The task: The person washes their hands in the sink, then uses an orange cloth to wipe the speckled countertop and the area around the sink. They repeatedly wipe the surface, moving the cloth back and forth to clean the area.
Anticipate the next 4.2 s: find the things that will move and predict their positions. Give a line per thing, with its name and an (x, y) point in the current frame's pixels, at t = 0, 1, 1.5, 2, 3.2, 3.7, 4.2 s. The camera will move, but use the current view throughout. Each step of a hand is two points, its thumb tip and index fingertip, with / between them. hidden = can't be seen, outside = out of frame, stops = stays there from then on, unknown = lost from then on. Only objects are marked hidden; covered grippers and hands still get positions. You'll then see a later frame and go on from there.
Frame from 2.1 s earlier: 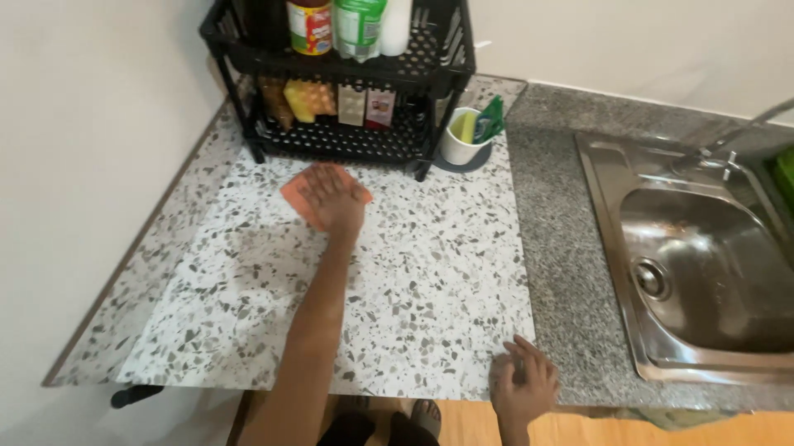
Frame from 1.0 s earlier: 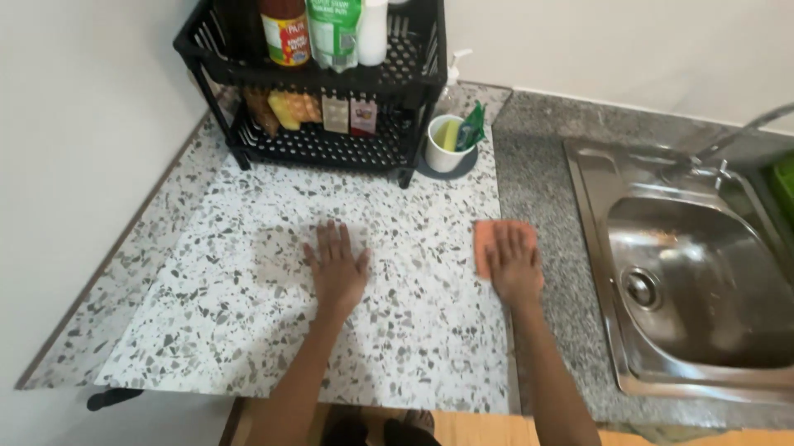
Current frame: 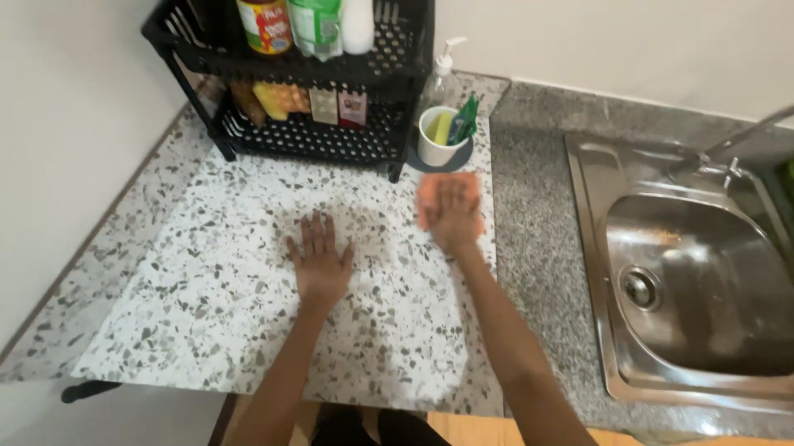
orange cloth: (448, 202) (486, 397) (524, 353) (479, 278) (506, 162) (534, 148) (565, 159)
right hand: (428, 208)/(441, 183) (523, 393)/(535, 398) (477, 351)/(488, 313) (478, 266)/(458, 274) (474, 155)/(484, 137) (509, 146)/(520, 143) (547, 164)/(551, 147)

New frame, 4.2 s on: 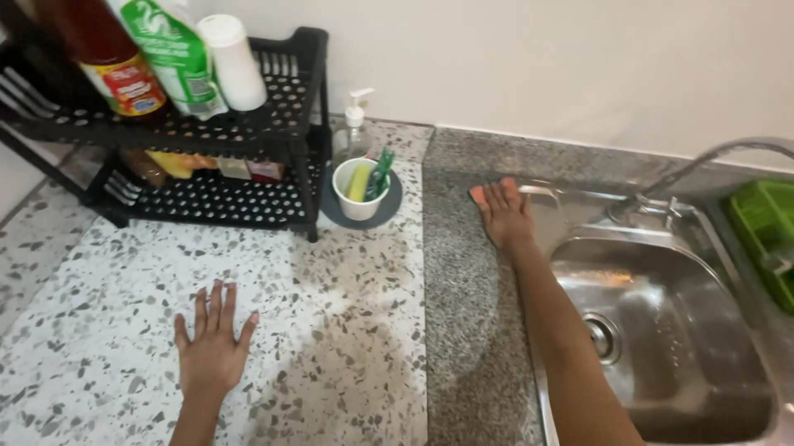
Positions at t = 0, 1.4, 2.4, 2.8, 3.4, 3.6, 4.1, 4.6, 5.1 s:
orange cloth: (498, 198) (468, 439) (514, 358) (516, 313) (519, 198) (505, 193) (469, 187) (447, 292) (455, 281)
right hand: (479, 205)/(484, 185) (477, 438)/(461, 407) (492, 345)/(521, 319) (495, 304)/(521, 277) (502, 186)/(531, 175) (487, 175)/(520, 171) (445, 176)/(479, 166) (425, 296)/(435, 256) (431, 281)/(446, 248)

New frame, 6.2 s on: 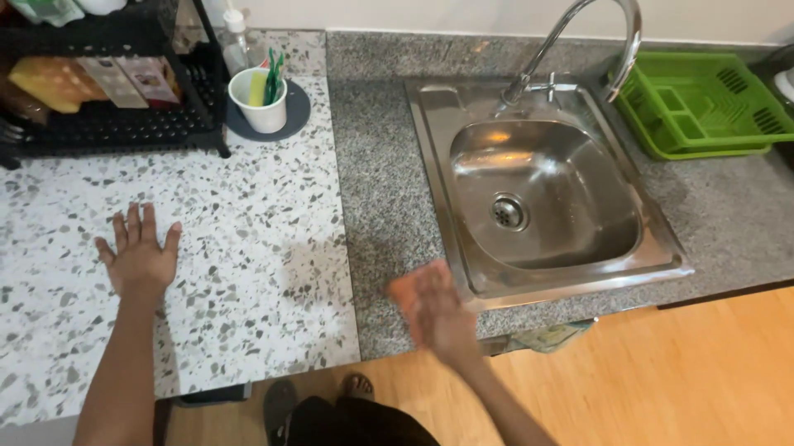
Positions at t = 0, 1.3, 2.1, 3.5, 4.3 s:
orange cloth: (424, 299) (453, 272) (448, 181) (442, 212) (463, 284)
right hand: (417, 302)/(420, 271) (446, 257)/(467, 233) (450, 164)/(453, 191) (429, 216)/(456, 193) (440, 298)/(457, 262)

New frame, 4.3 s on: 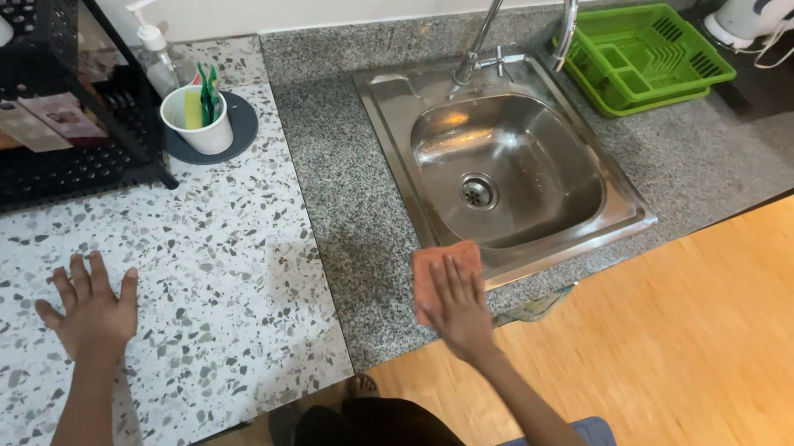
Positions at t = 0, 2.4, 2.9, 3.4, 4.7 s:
orange cloth: (447, 281) (400, 328) (280, 226) (290, 320) (343, 307)
right hand: (426, 301)/(438, 260) (365, 352)/(364, 312) (268, 215)/(268, 222) (256, 317)/(250, 324) (309, 308)/(325, 288)

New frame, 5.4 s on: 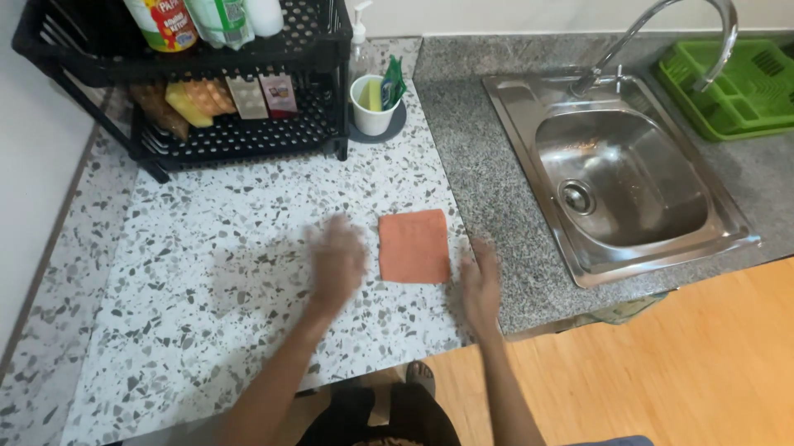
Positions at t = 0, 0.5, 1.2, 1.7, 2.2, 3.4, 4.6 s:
orange cloth: (414, 247) (391, 180) (292, 177) (291, 224) (276, 214) (378, 295) (308, 305)
left hand: (362, 244)/(354, 227) (418, 194)/(404, 171) (321, 172)/(295, 153) (313, 224)/(315, 224) (297, 196)/(304, 211) (353, 296)/(358, 270) (338, 286)/(332, 310)
right hand: (462, 258)/(476, 239) (472, 264)/(496, 250) (478, 269)/(502, 252) (481, 272)/(504, 252) (477, 275)/(501, 253) (477, 274)/(499, 255) (485, 276)/(501, 253)

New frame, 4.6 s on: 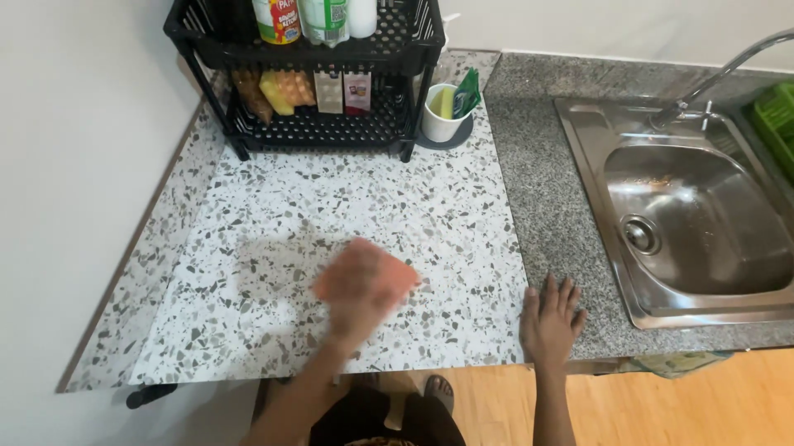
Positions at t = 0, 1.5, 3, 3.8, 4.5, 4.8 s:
orange cloth: (366, 280) (380, 335) (354, 325) (413, 277) (434, 340) (491, 328)
left hand: (394, 269)/(384, 290) (352, 320)/(369, 322) (370, 321)/(361, 296) (443, 297)/(425, 259) (410, 357)/(425, 347) (474, 308)/(463, 297)
right hand: (532, 291)/(552, 273) (524, 292)/(551, 277) (527, 292)/(555, 279) (517, 299)/(542, 284) (475, 370)/(465, 363) (511, 311)/(522, 303)

